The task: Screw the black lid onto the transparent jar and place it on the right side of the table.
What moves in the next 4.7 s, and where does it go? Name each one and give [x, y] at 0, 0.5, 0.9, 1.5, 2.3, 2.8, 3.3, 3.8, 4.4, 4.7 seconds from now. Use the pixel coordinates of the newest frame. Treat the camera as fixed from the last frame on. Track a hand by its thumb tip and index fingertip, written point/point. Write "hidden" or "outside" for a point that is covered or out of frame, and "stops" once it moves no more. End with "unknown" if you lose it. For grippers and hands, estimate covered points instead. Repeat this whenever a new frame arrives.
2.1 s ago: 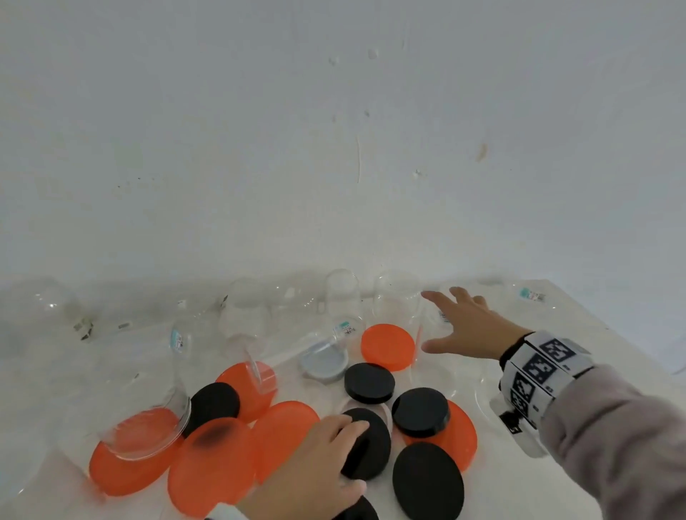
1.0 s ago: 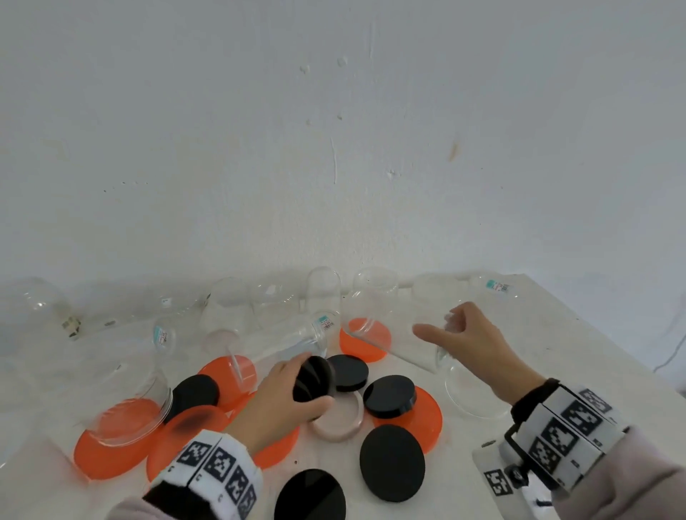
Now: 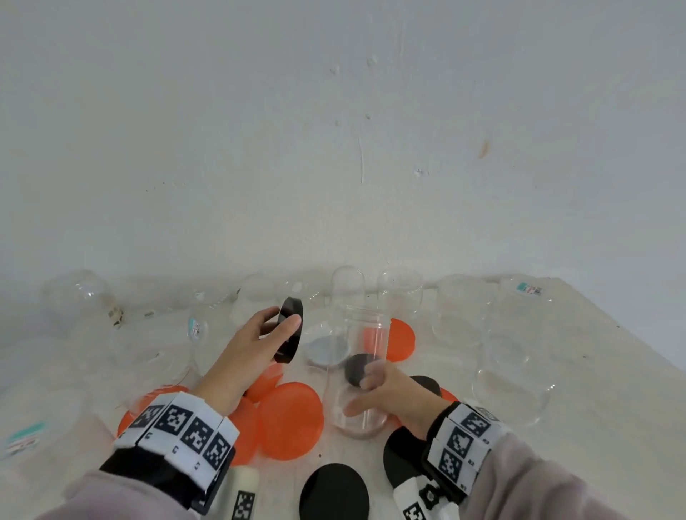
black lid: [288, 330] [311, 326] [328, 326] [364, 328] [358, 334] [353, 337] [353, 340] [354, 341] [356, 345] [359, 343]
transparent jar: [359, 372] [352, 374] [355, 378] [361, 381] [360, 385] stops
left hand: [294, 315]/[287, 305] [319, 318]/[310, 294] [344, 318]/[333, 296] [382, 341]/[363, 294] [375, 368]/[332, 295] [375, 379]/[350, 329] [375, 380]/[350, 328] [376, 380]/[348, 322] [377, 384]/[350, 321] [375, 384]/[351, 330]
right hand: [345, 415]/[356, 381] [349, 423]/[353, 358] [344, 394]/[353, 330] [352, 394]/[357, 326] [370, 396]/[367, 322] [352, 362]/[323, 307] [367, 370]/[323, 327] [365, 369]/[320, 329] [372, 372]/[319, 340] [339, 373]/[334, 325]

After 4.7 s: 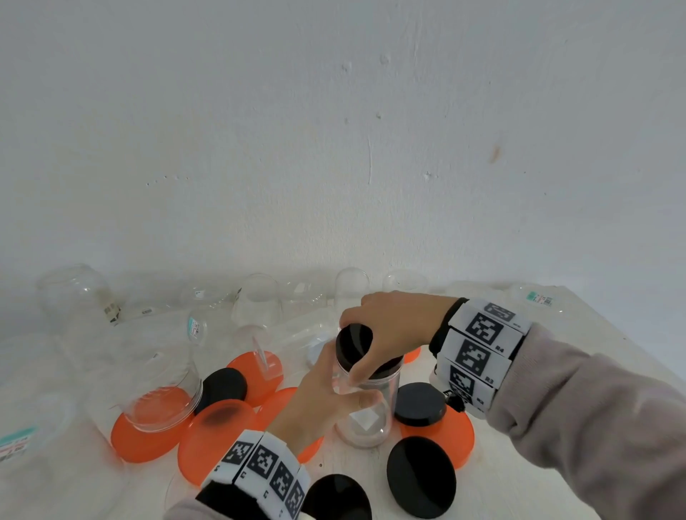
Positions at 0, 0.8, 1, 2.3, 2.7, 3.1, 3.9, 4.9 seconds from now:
right hand: [346, 382]/[340, 331] [377, 389]/[332, 331] [347, 383]/[358, 341] [349, 385]/[340, 327] [338, 380]/[348, 336] [360, 385]/[333, 335] [370, 392]/[330, 331] [364, 395]/[337, 330]

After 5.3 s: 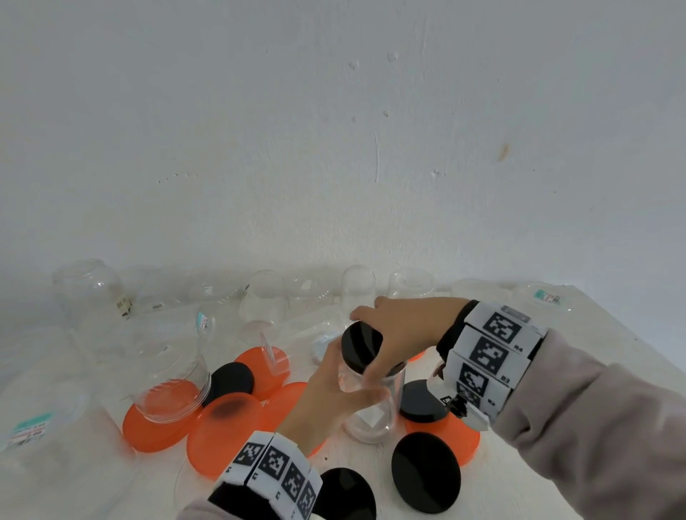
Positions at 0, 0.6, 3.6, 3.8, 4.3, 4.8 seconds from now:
black lid: [370, 348] [369, 354] [555, 248] [556, 247] [565, 245] [566, 250]
transparent jar: [372, 397] [372, 399] [544, 277] [545, 276] [554, 273] [553, 283]
black lid: [346, 496] [346, 496] hidden hidden hidden [360, 450]
right hand: [360, 384]/[350, 324] [370, 387]/[341, 324] [550, 268]/[559, 245] [553, 263]/[559, 243] [564, 263]/[568, 244] [517, 301]/[521, 276]

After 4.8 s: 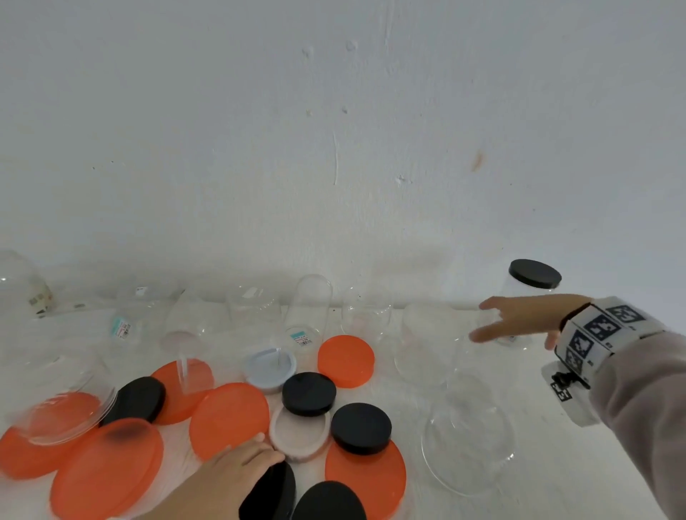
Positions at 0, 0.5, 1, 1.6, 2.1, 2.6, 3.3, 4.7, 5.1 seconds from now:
black lid: [269, 493] [244, 479] [181, 408] [107, 387] [147, 406] [188, 425] [206, 440] [195, 445] [192, 447]
transparent jar: [482, 362] [520, 304] [374, 346] [233, 436] [239, 449] [233, 467] [235, 481] [222, 489] [222, 491]
left hand: [262, 498]/[282, 431] outside/[264, 434] [179, 414]/[194, 364] [85, 382]/[124, 334] [156, 407]/[162, 345] [206, 458]/[208, 378] [227, 477]/[227, 376] [215, 506]/[211, 405] [218, 506]/[209, 407]
right hand: [468, 333]/[482, 303] [537, 330]/[529, 270] [409, 355]/[413, 378] outside/[202, 480] outside/[237, 424] outside/[214, 400] outside/[222, 401] [148, 486]/[182, 417] [156, 499]/[186, 427]

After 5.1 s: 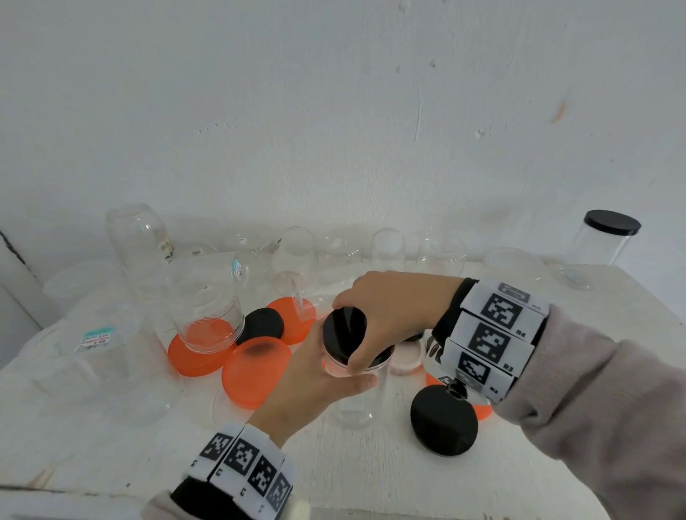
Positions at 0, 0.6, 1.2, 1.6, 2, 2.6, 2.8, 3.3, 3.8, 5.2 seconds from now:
black lid: [356, 337] [374, 324] [379, 320] stops
transparent jar: [356, 384] [374, 372] [379, 368] stops
left hand: [378, 380]/[354, 314] [402, 364]/[385, 311] [404, 362]/[388, 307] [407, 362]/[388, 308] [406, 362]/[391, 305] [408, 363]/[377, 308] [408, 362]/[376, 307] [406, 364]/[376, 310] [407, 364]/[375, 309] [409, 361]/[392, 304]
right hand: [341, 366]/[343, 326] [366, 351]/[350, 303] [363, 348]/[370, 307] [369, 353]/[357, 300] [368, 355]/[369, 303] [368, 353]/[354, 296] [347, 342]/[377, 310] [353, 348]/[376, 311] stops

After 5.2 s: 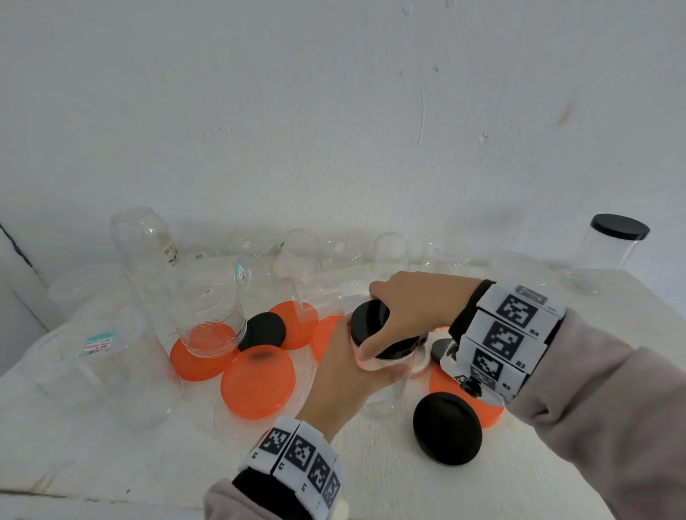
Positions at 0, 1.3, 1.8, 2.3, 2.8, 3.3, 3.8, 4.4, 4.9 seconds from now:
black lid: [383, 329] [380, 332] [380, 331] [381, 331] [380, 329] [460, 316] [630, 205] [554, 233] [543, 225]
transparent jar: [383, 376] [381, 378] [381, 378] [382, 377] [383, 376] [431, 349] [585, 221] [534, 257] [531, 256]
left hand: [411, 368]/[394, 311] [411, 370]/[377, 314] [410, 370]/[377, 313] [410, 371]/[375, 313] [408, 370]/[379, 310] [344, 323]/[338, 276] [330, 311]/[318, 266] [329, 313]/[310, 268] [339, 298]/[303, 268]
right hand: [357, 355]/[378, 313] [373, 361]/[345, 317] [374, 361]/[344, 316] [375, 361]/[346, 309] [362, 355]/[356, 301] [435, 343]/[435, 276] [596, 229]/[637, 187] [542, 249]/[555, 225] [541, 246]/[549, 228]

